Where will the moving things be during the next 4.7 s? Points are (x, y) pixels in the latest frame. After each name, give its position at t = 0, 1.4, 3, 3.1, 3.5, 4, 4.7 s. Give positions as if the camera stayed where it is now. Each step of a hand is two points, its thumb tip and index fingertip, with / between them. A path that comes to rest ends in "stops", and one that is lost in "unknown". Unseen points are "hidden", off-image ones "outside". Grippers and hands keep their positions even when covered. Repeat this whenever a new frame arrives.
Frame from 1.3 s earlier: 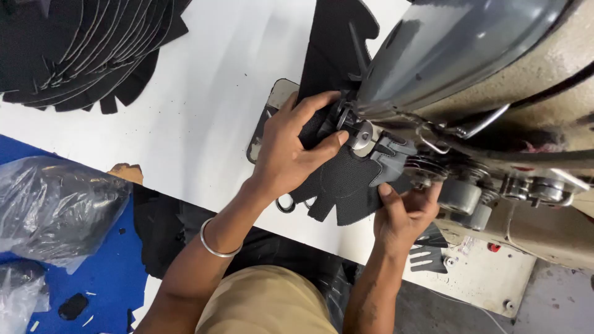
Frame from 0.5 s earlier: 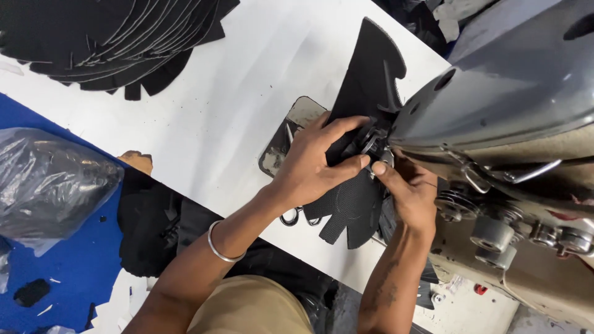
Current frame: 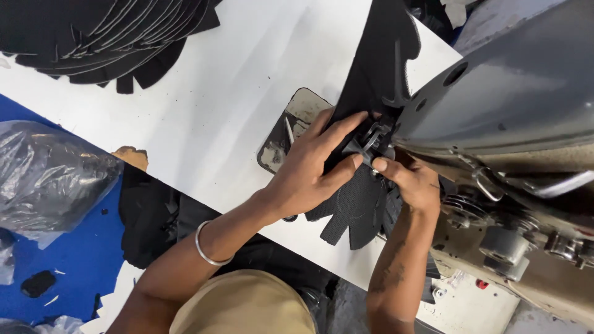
black shoe upper: (367, 135) (350, 135) (375, 128) (372, 130) (340, 129) (354, 122) (373, 149)
left hand: (357, 159)/(363, 112) (371, 129)/(403, 124) (363, 139)/(370, 104) (364, 148)/(374, 124) (363, 175)/(358, 158) (357, 163)/(361, 138) (363, 171)/(370, 137)
right hand: (378, 163)/(384, 127) (368, 156)/(407, 142) unknown

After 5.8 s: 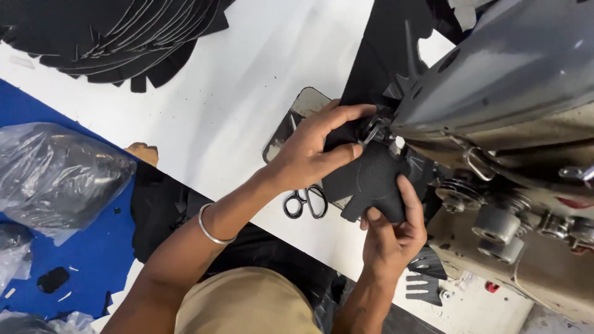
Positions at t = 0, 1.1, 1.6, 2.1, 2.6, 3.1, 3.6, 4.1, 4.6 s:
black shoe upper: (373, 125) (334, 73) stops
black shoe upper: hidden hidden outside outside (172, 224) (208, 174) (203, 170) (200, 173) (200, 175)
grey slotted overlay piece: hidden hidden hidden (412, 203) (413, 247) (336, 225) (194, 170) (201, 172) (200, 173)
left hand: (358, 150)/(372, 110) (256, 127)/(256, 106) (51, 11)/(28, 5) outside (82, 259)/(20, 215) (176, 173)/(158, 149) (170, 168)/(167, 179) (180, 181)/(164, 161) (181, 181)/(167, 158)
right hand: (373, 209)/(400, 180) (442, 159)/(442, 161) (428, 130)/(439, 121) (430, 205)/(433, 197) (430, 256)/(436, 254) (354, 220)/(353, 217) (194, 150)/(193, 148) (197, 155)/(195, 151) (197, 156)/(195, 153)

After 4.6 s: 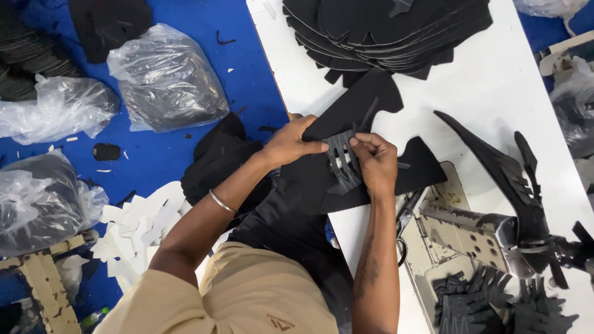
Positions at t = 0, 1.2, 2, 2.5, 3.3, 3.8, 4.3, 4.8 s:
black shoe upper: (345, 156) (399, 236) (393, 253) (397, 251) (393, 247) (393, 247) (390, 246) (387, 243)
grey slotted overlay piece: (341, 153) (358, 241) (382, 257) (384, 254) (381, 254) (380, 250) stops
left hand: (327, 148)/(322, 122) (347, 215)/(360, 185) (382, 242)/(394, 225) (387, 239)/(392, 222) (388, 241)/(384, 224) (385, 237)/(381, 224) (380, 231)/(379, 222) (383, 232)/(376, 222)
right hand: (352, 141)/(350, 137) (429, 291)/(498, 274) (390, 268)/(417, 256) (407, 269)/(414, 254) (383, 264)/(406, 251) (383, 259)/(406, 245) stops

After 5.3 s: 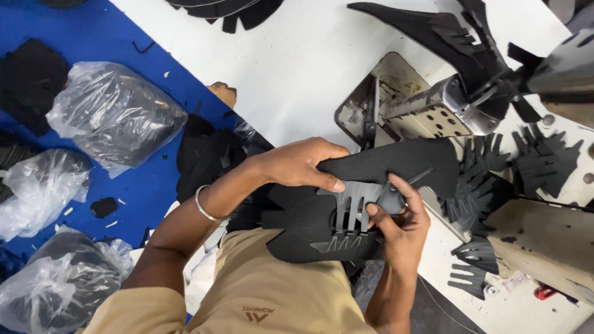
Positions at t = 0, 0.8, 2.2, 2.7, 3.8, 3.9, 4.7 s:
black shoe upper: (360, 197) (360, 199) (405, 169) (416, 127) (448, 95) (435, 93) (430, 104)
grey slotted overlay piece: (355, 203) (354, 207) (392, 172) (414, 127) (447, 133) hidden hidden
left hand: (341, 190)/(339, 179) (362, 198)/(390, 181) (405, 162)/(426, 155) (430, 116)/(450, 115) (463, 115)/(480, 90) (456, 134)/(471, 117) (452, 136)/(477, 122)
right hand: (369, 207)/(390, 179) (366, 211)/(391, 184) (414, 181)/(451, 155) (430, 139)/(478, 120) (458, 154)/(463, 154) (446, 148)/(447, 141) (477, 157)/(497, 143)

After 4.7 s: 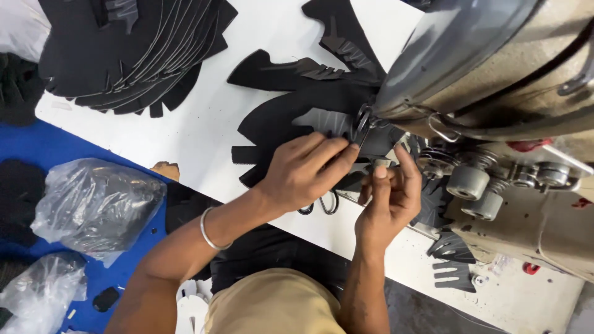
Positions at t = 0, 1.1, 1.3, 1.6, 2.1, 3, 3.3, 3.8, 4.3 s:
black shoe upper: (320, 135) (318, 135) (322, 134) (323, 134) (321, 132) (320, 131) (326, 131) (335, 137) (339, 136)
grey slotted overlay piece: hidden (361, 144) (363, 143) (367, 143) (364, 140) (362, 137) (369, 140) (338, 140) (341, 133)
left hand: (344, 158)/(353, 143) (336, 167)/(346, 149) (331, 172)/(345, 143) (334, 175)/(345, 148) (337, 162)/(343, 149) (340, 167)/(345, 147) (327, 169)/(347, 140) (349, 130)/(353, 63) (350, 128)/(353, 95)
right hand: (381, 166)/(396, 148) (366, 152)/(374, 138) (368, 155)/(375, 136) (360, 151)/(375, 138) (363, 151)/(373, 137) (362, 149)/(372, 133) (361, 150)/(375, 131) (355, 147)/(377, 131) (364, 142)/(388, 126)

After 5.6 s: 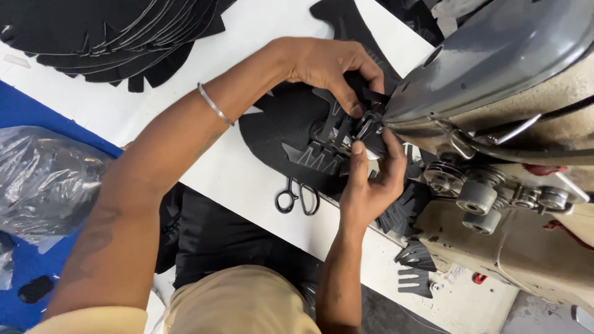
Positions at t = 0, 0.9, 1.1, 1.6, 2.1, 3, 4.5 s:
black shoe upper: (348, 28) (348, 28) (348, 28) (348, 28) (277, 99) (154, 154) hidden
black shoe upper: (325, 135) (359, 163) (360, 160) (350, 140) (347, 184) (347, 184) (343, 179)
grey slotted overlay piece: (336, 125) (356, 167) (360, 159) (363, 153) (367, 185) (367, 185) hidden
metal scissors: (295, 183) (295, 183) (295, 183) (295, 183) (295, 183) (297, 212) (305, 210)
left hand: (356, 121)/(371, 113) (345, 147)/(350, 135) (347, 147)/(351, 135) (349, 139)/(357, 123) (326, 94)/(326, 90) (237, 156)/(226, 126) (355, 180)/(352, 158)
right hand: (358, 145)/(389, 134) (372, 218)/(419, 197) (398, 234)/(428, 213) unknown

